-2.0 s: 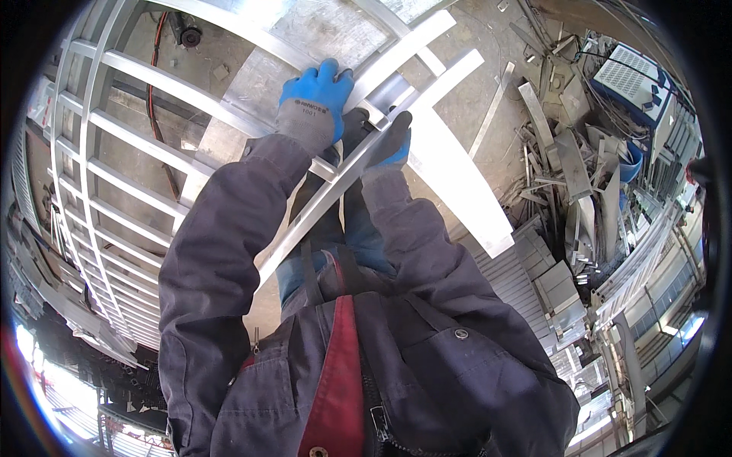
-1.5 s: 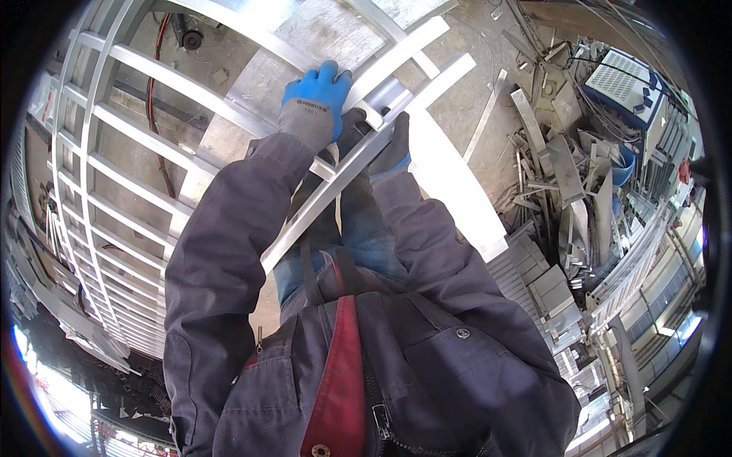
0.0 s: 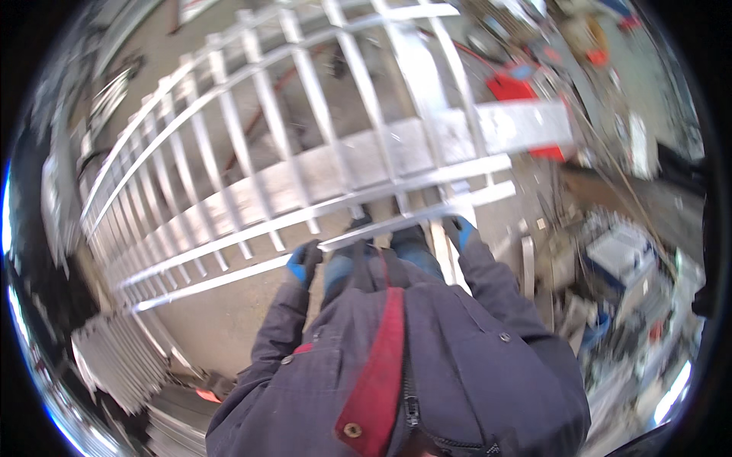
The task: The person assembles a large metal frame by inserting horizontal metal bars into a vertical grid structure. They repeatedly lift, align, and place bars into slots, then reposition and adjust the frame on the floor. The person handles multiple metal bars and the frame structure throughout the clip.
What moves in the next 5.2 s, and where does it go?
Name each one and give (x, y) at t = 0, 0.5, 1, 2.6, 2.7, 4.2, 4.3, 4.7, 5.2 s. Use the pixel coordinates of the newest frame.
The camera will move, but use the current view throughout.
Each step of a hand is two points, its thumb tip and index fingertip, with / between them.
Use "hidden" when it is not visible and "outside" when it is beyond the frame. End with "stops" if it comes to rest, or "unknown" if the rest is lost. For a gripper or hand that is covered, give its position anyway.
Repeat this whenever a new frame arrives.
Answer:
long aluminium rail with slots: (332, 243) (246, 283) (221, 290) (151, 305) (150, 304) (152, 302) (148, 303) stops
left hand: (315, 248)/(315, 240) (328, 271)/(315, 254) (307, 312)/(296, 304) (175, 340)/(176, 336) (172, 338)/(173, 335) (150, 310)/(147, 302) (137, 302)/(143, 300) stops
right hand: (445, 221)/(446, 219) (391, 197)/(390, 188) (343, 260)/(341, 248) (155, 307)/(158, 300) (154, 306)/(157, 299) (139, 302)/(145, 298) (137, 302)/(143, 298) (135, 301)/(140, 297) (126, 299)/(132, 294)

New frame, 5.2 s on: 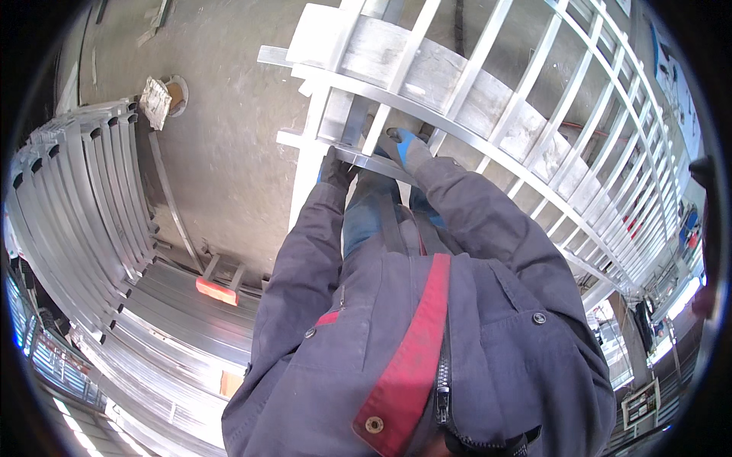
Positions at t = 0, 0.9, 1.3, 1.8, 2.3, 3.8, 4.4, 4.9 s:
long aluminium rail with slots: (387, 167) (369, 160) (361, 159) (352, 157) (355, 158) (343, 155) (367, 170) (409, 177)
left hand: (329, 146)/(341, 145) (325, 143)/(331, 140) (324, 144)/(329, 140) (314, 144)/(325, 136) (316, 145)/(325, 141) (322, 149)/(328, 144) (317, 150)/(331, 138) (335, 134)/(341, 128)
right hand: (379, 139)/(388, 134) (319, 115)/(332, 118) (319, 118)/(333, 119) (318, 122)/(329, 120) (320, 124)/(332, 121) (324, 144)/(324, 130) (340, 140)/(345, 128) (330, 109)/(319, 98)

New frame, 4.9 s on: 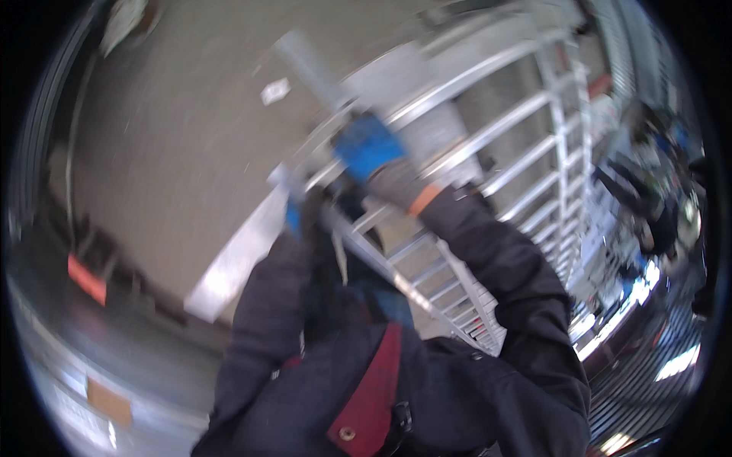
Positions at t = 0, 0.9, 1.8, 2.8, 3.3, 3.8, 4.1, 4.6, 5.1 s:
long aluminium rail with slots: (383, 266) (360, 251) (368, 253) (358, 250) (361, 247) (385, 265) (397, 271) (398, 271) (407, 281)
left hand: (321, 187)/(324, 179) (341, 185)/(342, 180) (347, 178)/(342, 174) (354, 185)/(351, 172) (345, 182)/(352, 179) (345, 210)/(341, 191) (365, 240)/(357, 224) (363, 237)/(357, 226) (360, 236)/(355, 223)
right hand: (346, 167)/(337, 146) (360, 158)/(353, 147) (355, 159)/(350, 147) (362, 162)/(353, 149) (355, 165)/(350, 149) (361, 197)/(346, 174) (386, 215)/(379, 204) (374, 218)/(369, 213) (405, 245)/(398, 228)

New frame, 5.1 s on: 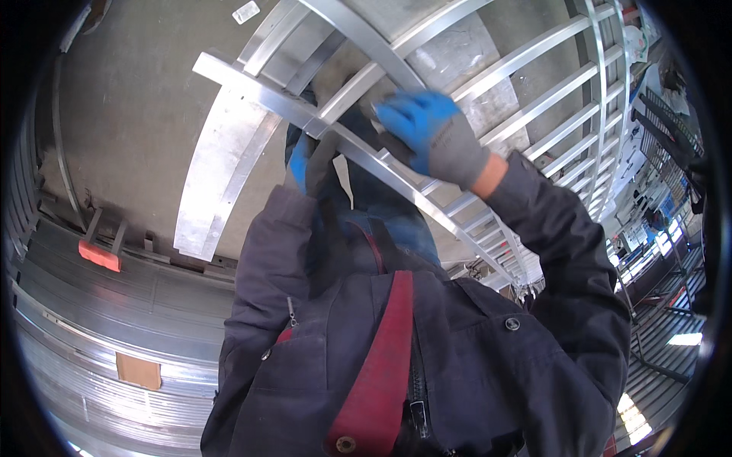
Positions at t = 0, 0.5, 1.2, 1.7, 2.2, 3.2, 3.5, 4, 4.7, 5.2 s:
long aluminium rail with slots: (406, 192) (415, 196) (420, 200) (407, 191) (412, 195) (435, 206) (441, 212) (428, 203) (447, 221) (443, 219)
left hand: (334, 137)/(331, 123) (377, 168)/(370, 158) (410, 196)/(406, 185) (398, 187)/(393, 178) (400, 188)/(398, 180) (409, 182)/(403, 177) (431, 207)/(426, 199) (423, 200)/(417, 196) (424, 204)/(419, 197) (443, 219)/(434, 210)
right hand: (390, 138)/(376, 114) (394, 150)/(388, 144) (437, 180)/(435, 174) (422, 174)/(411, 171) (418, 174)/(409, 172) (478, 194)/(472, 188) (455, 196)/(443, 193) (439, 198)/(432, 194) (480, 221)/(474, 213) (451, 211)/(443, 202)

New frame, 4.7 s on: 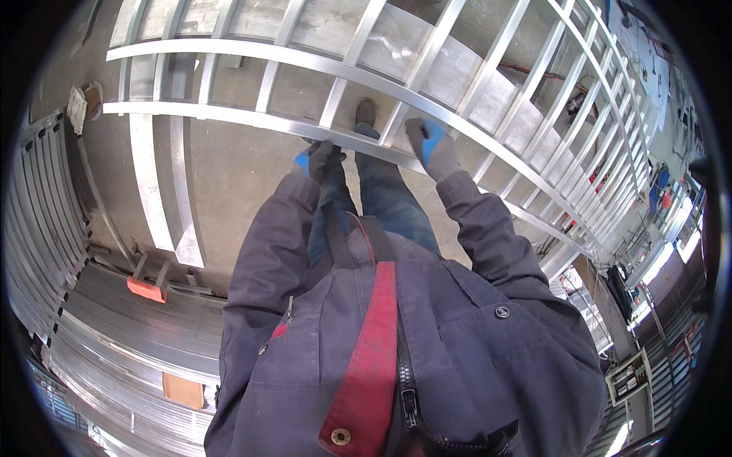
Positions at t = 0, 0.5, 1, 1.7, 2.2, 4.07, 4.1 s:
long aluminium rail with slots: (383, 153) (383, 155) (387, 153) (426, 163) (429, 171) (493, 197) (494, 198)
left hand: (328, 138)/(334, 138) (376, 152)/(371, 150) (376, 146)/(374, 143) (415, 171)/(416, 167) (417, 165)/(412, 165) (479, 194)/(473, 189) (480, 194)/(474, 189)
right hand: (404, 126)/(404, 124) (378, 137)/(380, 137) (380, 131)/(381, 131) (440, 143)/(444, 141) (436, 155)/(435, 153) (529, 195)/(523, 193) (527, 195)/(523, 194)

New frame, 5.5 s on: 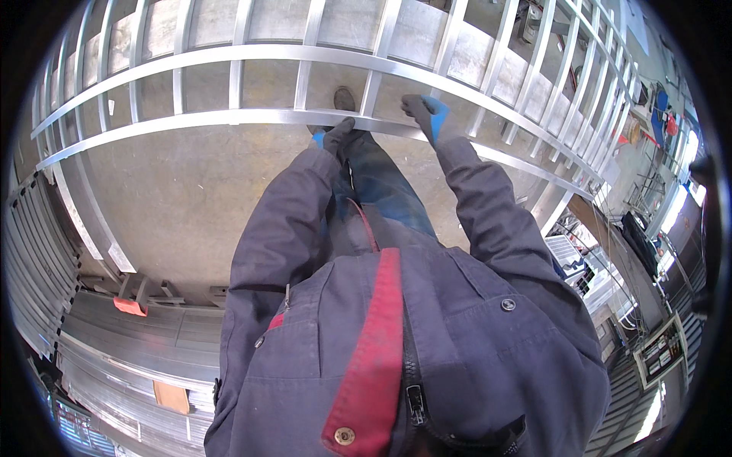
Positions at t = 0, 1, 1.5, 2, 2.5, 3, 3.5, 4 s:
long aluminium rail with slots: (355, 122) (385, 128) (406, 131) (405, 135) (353, 129) (343, 129) (390, 133) (394, 132)
left hand: (350, 121)/(351, 120) (395, 129)/(391, 130) (424, 142)/(423, 141) (432, 139)/(428, 140) (421, 138)/(420, 135) (421, 140)/(422, 139) (433, 144)/(429, 142) (446, 141)/(438, 137)
right hand: (413, 100)/(408, 100) (415, 124)/(417, 125) (464, 120)/(464, 123) (461, 122)/(457, 125) (454, 123)/(450, 129) (450, 127)/(451, 130) (457, 122)/(449, 122) (459, 124)/(457, 128)

